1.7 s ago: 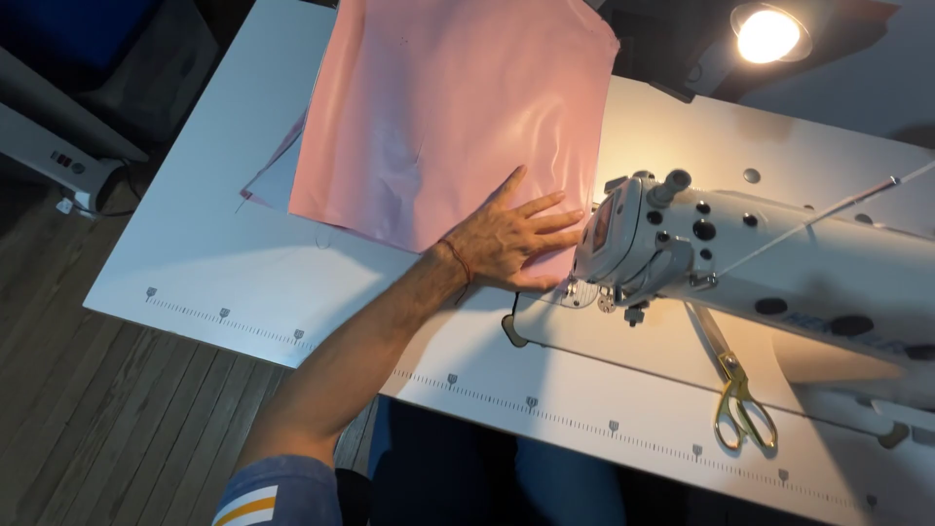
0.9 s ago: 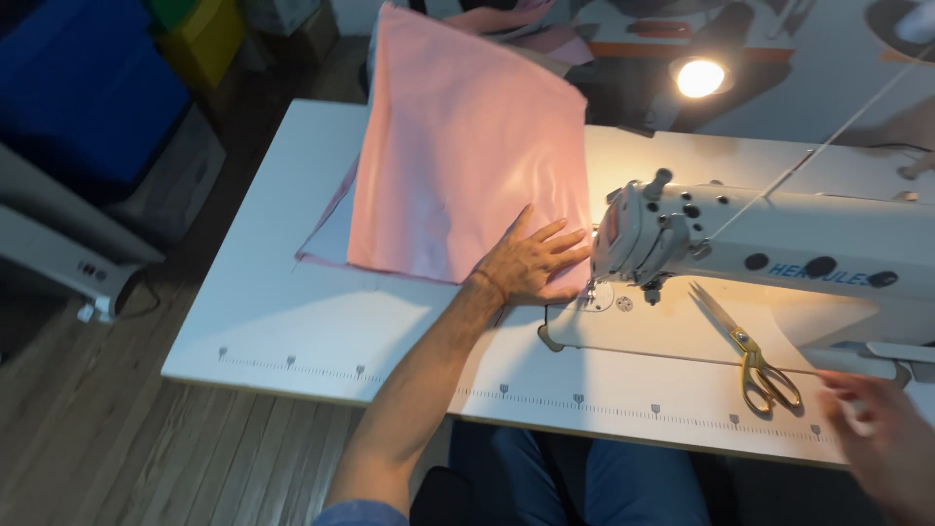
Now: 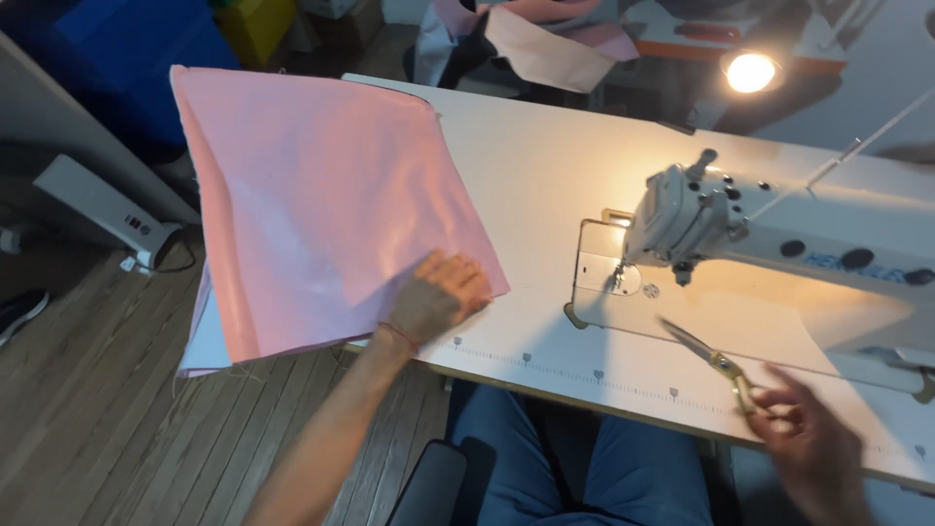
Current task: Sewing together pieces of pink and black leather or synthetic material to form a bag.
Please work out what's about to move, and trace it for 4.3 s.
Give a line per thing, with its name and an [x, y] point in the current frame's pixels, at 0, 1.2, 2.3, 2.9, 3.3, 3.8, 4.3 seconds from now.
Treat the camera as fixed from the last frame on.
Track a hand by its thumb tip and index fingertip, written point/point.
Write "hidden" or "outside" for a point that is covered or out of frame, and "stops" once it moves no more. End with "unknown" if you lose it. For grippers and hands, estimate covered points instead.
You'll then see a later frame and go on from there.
pink, white and black bag: [329, 219] [293, 274] [204, 372] outside outside outside outside
gold-handled scissors: [730, 374] [561, 407] [597, 489] stops
left hand: [488, 300]/[479, 273] [294, 422]/[301, 411] [214, 500]/[231, 471] outside outside outside outside
right hand: [744, 412]/[763, 366] [580, 414]/[566, 436] [469, 419]/[466, 386] outside/[230, 521] outside outside outside

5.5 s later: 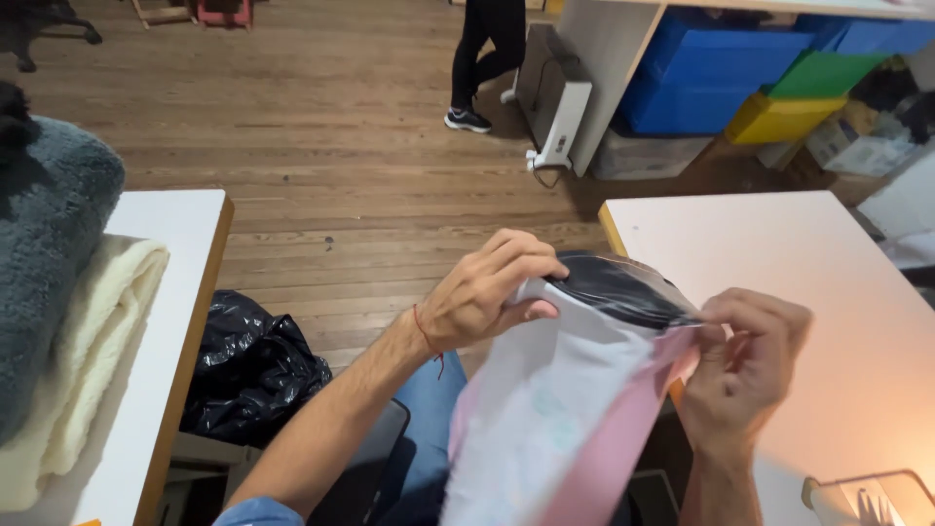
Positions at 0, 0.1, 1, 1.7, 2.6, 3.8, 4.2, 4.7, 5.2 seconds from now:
pink, white and black bag: [577, 394] [598, 385] [504, 336] [556, 330] [594, 369] [582, 386] [587, 368] [570, 307] [572, 353]
left hand: [557, 319]/[557, 277] [565, 320]/[567, 264] [579, 442]/[591, 431] [583, 349]/[581, 333] [604, 293]/[604, 272] [604, 339]/[594, 320] [576, 299]/[573, 296] [491, 275]/[480, 228] [546, 367]/[541, 326]
right hand: [688, 315]/[693, 312] [722, 289]/[724, 293] [531, 266]/[522, 265] [617, 356]/[619, 340] [646, 284]/[640, 286] [634, 327]/[625, 324] [596, 293]/[606, 274] [681, 209]/[697, 207] [628, 295]/[640, 283]

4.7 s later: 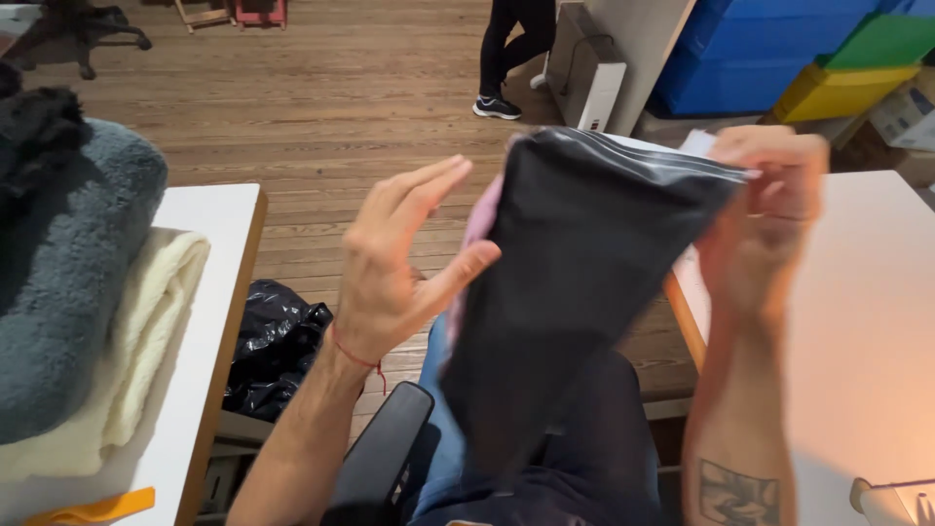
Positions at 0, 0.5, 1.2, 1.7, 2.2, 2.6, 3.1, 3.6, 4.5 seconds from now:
pink, white and black bag: [584, 278] [587, 325] [529, 356] [553, 318] [491, 291] [511, 304] [535, 300] [522, 303] [516, 250]
left hand: [499, 243]/[486, 194] [560, 339]/[555, 298] [523, 262]/[502, 269] [458, 167]/[445, 177] [387, 169]/[375, 180] [419, 210]/[406, 221] [431, 236]/[417, 242] [373, 185]/[355, 194] [521, 172]/[486, 149]
right hand: [702, 171]/[720, 167] [646, 265]/[659, 252] [606, 461]/[608, 433] [774, 326]/[743, 356] [661, 383]/[669, 396] [587, 386]/[587, 388] [616, 356]/[619, 355] [674, 380]/[670, 382] [745, 273]/[757, 264]

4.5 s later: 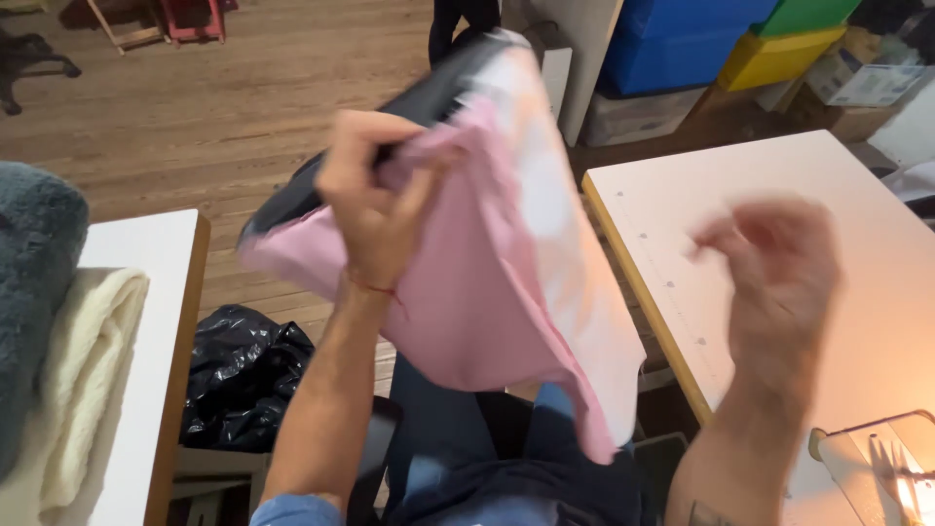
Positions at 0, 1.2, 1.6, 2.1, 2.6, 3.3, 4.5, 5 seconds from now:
pink, white and black bag: [475, 248] [638, 298] [581, 352] [599, 329] [574, 329] [582, 325] [599, 327] [592, 326]
left hand: [471, 170]/[433, 150] [567, 509]/[534, 464] [542, 321]/[546, 216] [539, 303]/[523, 251] [518, 334]/[501, 294] [502, 347]/[503, 337] [514, 367]/[514, 336] [511, 370]/[495, 358]
right hand: [699, 250]/[709, 240] [680, 171]/[696, 156] [644, 336]/[655, 309] [695, 295]/[684, 242] [635, 319]/[652, 310] [680, 365]/[692, 350] [691, 415]/[675, 356] [684, 406]/[679, 380]

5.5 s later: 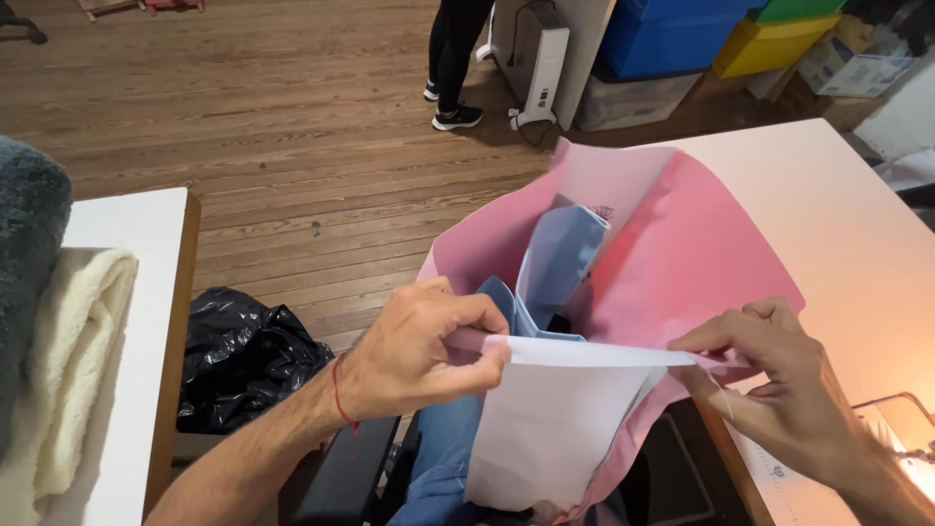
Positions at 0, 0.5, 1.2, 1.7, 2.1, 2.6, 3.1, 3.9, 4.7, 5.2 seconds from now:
pink, white and black bag: [599, 321] [588, 283] [565, 278] [566, 289] [585, 303] [587, 328] [613, 331] [600, 333] [588, 351] [596, 328]
left hand: [504, 354]/[494, 341] [641, 383]/[639, 334] [665, 382]/[651, 368] [635, 363]/[618, 349] [628, 355]/[611, 344] [557, 321]/[536, 325] [522, 357]/[526, 338] [524, 368]/[522, 355] [509, 422]/[510, 400] [537, 354]/[534, 341]
right hand: [677, 381]/[666, 353] [668, 389]/[677, 345] [674, 379]/[679, 379] [714, 382]/[712, 340] [706, 356]/[697, 324] [679, 390]/[665, 361] [703, 386]/[690, 371] [720, 396]/[715, 377] unknown

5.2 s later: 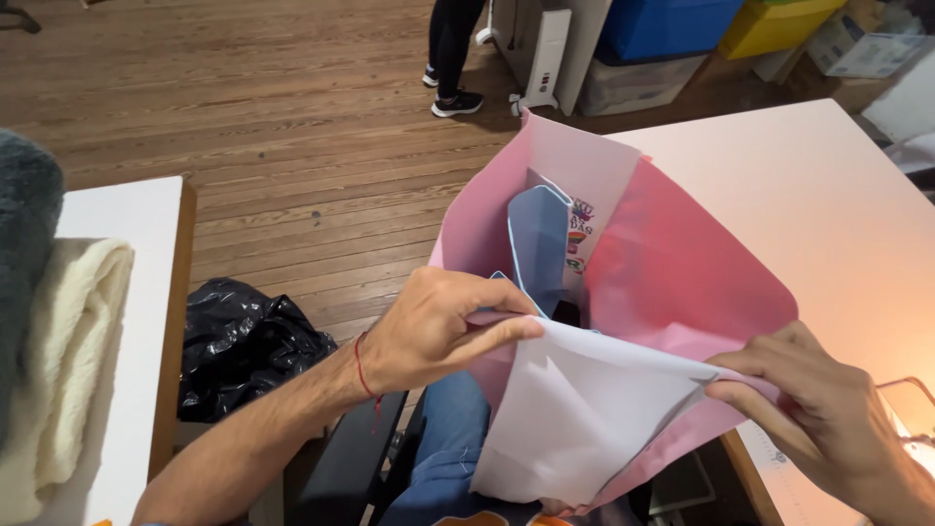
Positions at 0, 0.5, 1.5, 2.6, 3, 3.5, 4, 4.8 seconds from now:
pink, white and black bag: [599, 314] [614, 320] [565, 218] [749, 260] [781, 241] [794, 268] [802, 289] [787, 254]
left hand: [539, 338]/[536, 325] [550, 325]/[536, 317] [699, 44]/[682, 26] [902, 371]/[930, 352] [934, 360]/[930, 358] [832, 326]/[926, 362] [851, 317]/[902, 391] [864, 341]/[898, 379]
right hand: [718, 398]/[713, 375] [721, 400]/[710, 377] [689, 221]/[679, 224] [822, 397]/[844, 393] [825, 396]/[872, 398] [825, 403]/[878, 400] [802, 398]/[858, 395] [800, 413]/[849, 407]

